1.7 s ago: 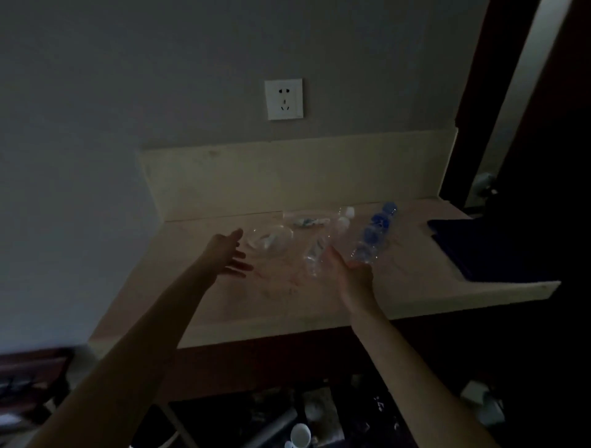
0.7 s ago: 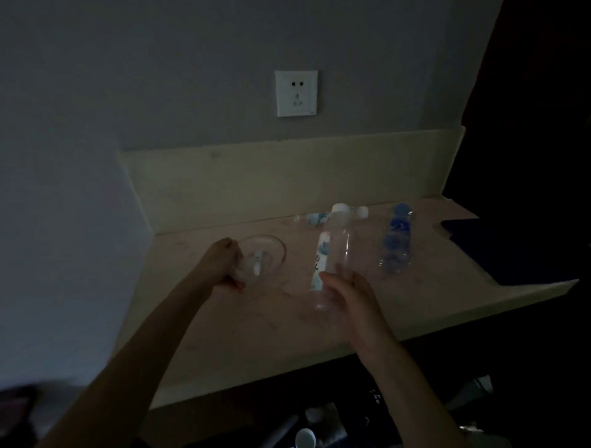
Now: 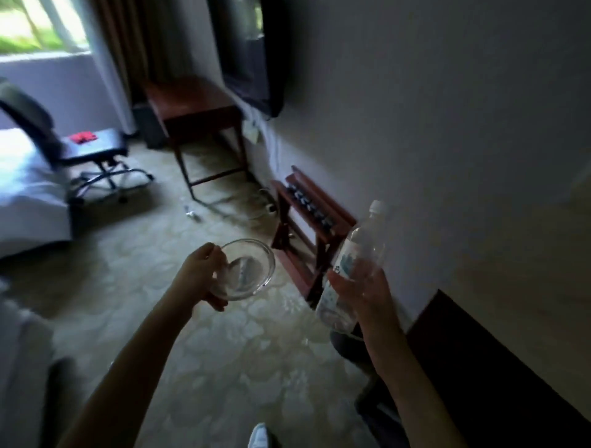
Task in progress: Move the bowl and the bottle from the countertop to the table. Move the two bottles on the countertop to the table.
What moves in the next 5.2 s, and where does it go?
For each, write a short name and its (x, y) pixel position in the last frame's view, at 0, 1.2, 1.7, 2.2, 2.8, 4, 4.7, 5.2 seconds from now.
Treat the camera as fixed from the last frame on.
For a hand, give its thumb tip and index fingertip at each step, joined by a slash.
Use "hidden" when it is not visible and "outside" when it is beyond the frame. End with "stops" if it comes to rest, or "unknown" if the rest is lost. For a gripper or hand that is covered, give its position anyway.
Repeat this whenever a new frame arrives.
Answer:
clear glass bowl: (242, 269) (83, 166) (84, 136) (126, 100) (169, 90) (187, 100) (187, 100) hidden
clear bottle with white cap: (353, 268) (139, 146) (127, 125) (149, 96) (182, 92) (184, 96) (184, 96) hidden
left hand: (224, 250)/(228, 266) (67, 164)/(75, 170) (74, 136)/(78, 139) (122, 99)/(123, 102) (169, 90)/(170, 92) (178, 95)/(177, 98) (155, 120)/(153, 123) unknown
right hand: (322, 277)/(343, 270) (128, 156)/(142, 154) (118, 134)/(129, 132) (140, 93)/(156, 102) (177, 95)/(185, 93) (175, 102)/(182, 103) (117, 135)/(117, 135) (116, 159)/(117, 161)

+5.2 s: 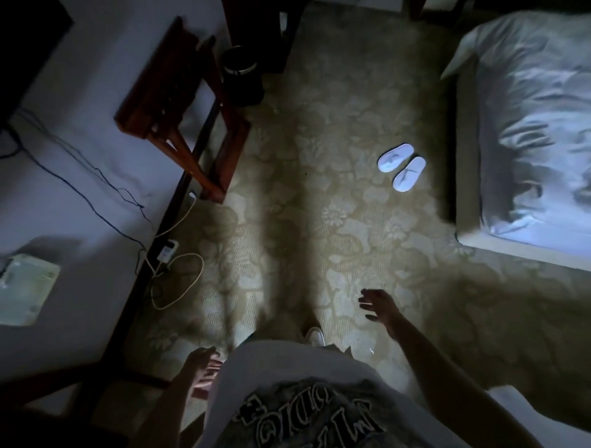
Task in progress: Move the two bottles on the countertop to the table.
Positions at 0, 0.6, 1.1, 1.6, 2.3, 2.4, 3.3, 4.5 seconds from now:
right hand: (363, 292)/(363, 295) (384, 200)/(382, 208) (378, 69)/(374, 77) (389, 19)/(385, 28) outside outside outside outside

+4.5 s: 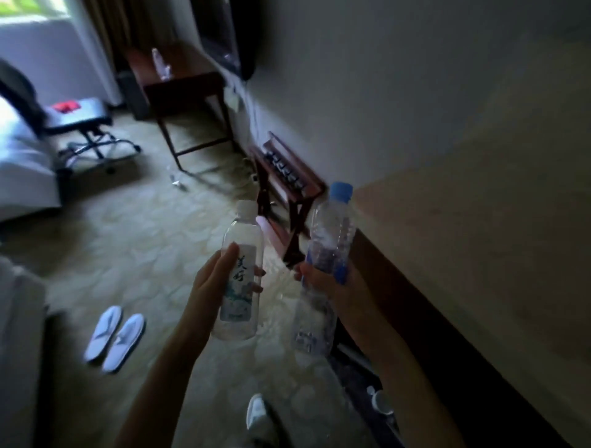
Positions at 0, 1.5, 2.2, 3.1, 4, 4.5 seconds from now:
clear bottle with white cap: (240, 274) (73, 139) (68, 87) (116, 52) (147, 64) (149, 68)
bottle with blue cap and label: (324, 270) (111, 125) (93, 77) (127, 51) (151, 67) (151, 69)
left hand: (237, 247)/(250, 254) (58, 112)/(74, 133) (58, 68)/(67, 79) (109, 40)/(118, 47) (141, 62)/(144, 58) (141, 67)/(146, 61)
right hand: (300, 269)/(308, 253) (97, 119)/(106, 126) (83, 73)/(91, 78) (121, 41)/(134, 57) (143, 66)/(152, 69) (140, 71)/(152, 72)

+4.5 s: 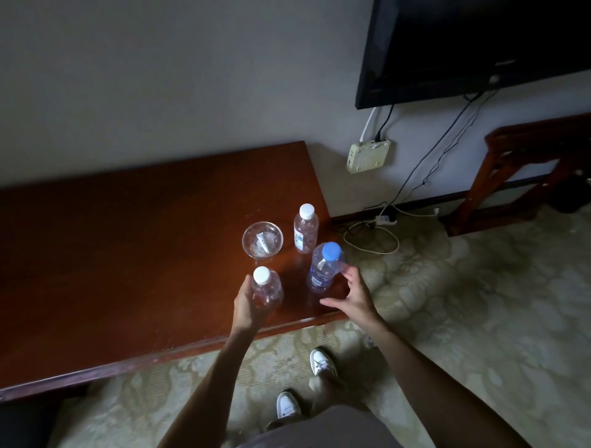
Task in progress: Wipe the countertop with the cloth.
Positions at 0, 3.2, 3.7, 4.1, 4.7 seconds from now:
left hand: (281, 304)/(265, 282) outside unknown
right hand: (320, 307)/(338, 269) outside unknown

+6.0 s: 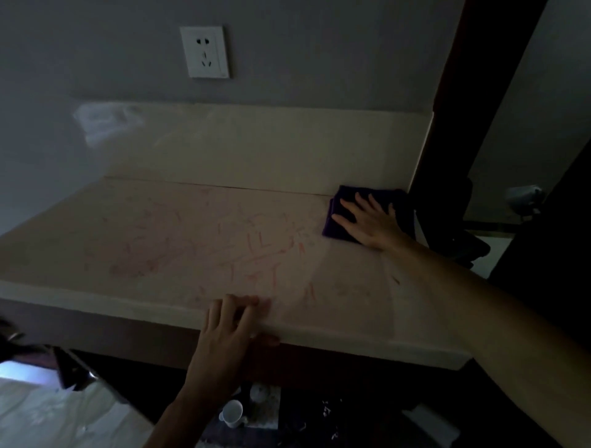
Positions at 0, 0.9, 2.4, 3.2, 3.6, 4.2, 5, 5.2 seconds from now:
folded purple cloth: (368, 216) (350, 290) (290, 211) (238, 298) (245, 225) (208, 254) (207, 202) (204, 204)
left hand: (274, 334)/(258, 303) (210, 319)/(206, 288) (201, 312)/(209, 285) (119, 306)/(135, 276) (125, 301)/(135, 278) (118, 303)/(128, 284) (73, 292)/(86, 268) (73, 292)/(86, 269)
right hand: (334, 216)/(344, 201) (302, 295)/(310, 260) (254, 211)/(269, 197) (182, 302)/(206, 265) (206, 222)/(223, 208) (158, 255)/(182, 231) (166, 201)/(189, 189) (163, 203)/(186, 191)

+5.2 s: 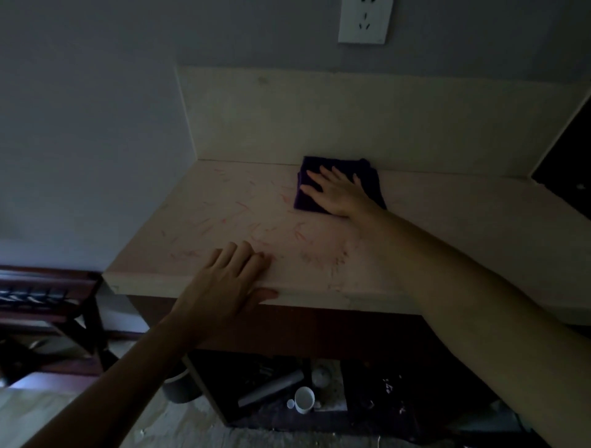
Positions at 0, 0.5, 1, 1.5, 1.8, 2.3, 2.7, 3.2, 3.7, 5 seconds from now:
folded purple cloth: (338, 186) (333, 277) (296, 203) (281, 217) (265, 270) (244, 191) (235, 189) (199, 251) (215, 177) (218, 177)
left hand: (274, 284)/(257, 260) (236, 286)/(232, 254) (208, 282)/(206, 255) (206, 282)/(202, 256) (176, 286)/(176, 251) (154, 277)/(155, 253) (152, 278)/(153, 253) (120, 274)/(126, 262) (132, 282)/(135, 262) (200, 276)/(208, 239)
right hand: (303, 186)/(311, 173) (284, 286)/(289, 245) (258, 201)/(267, 186) (239, 219)/(248, 199) (213, 274)/(225, 238) (204, 189)/(217, 177) (195, 189)/(205, 175) (152, 248)/(164, 223) (177, 171)/(190, 163) (182, 175)/(197, 160)

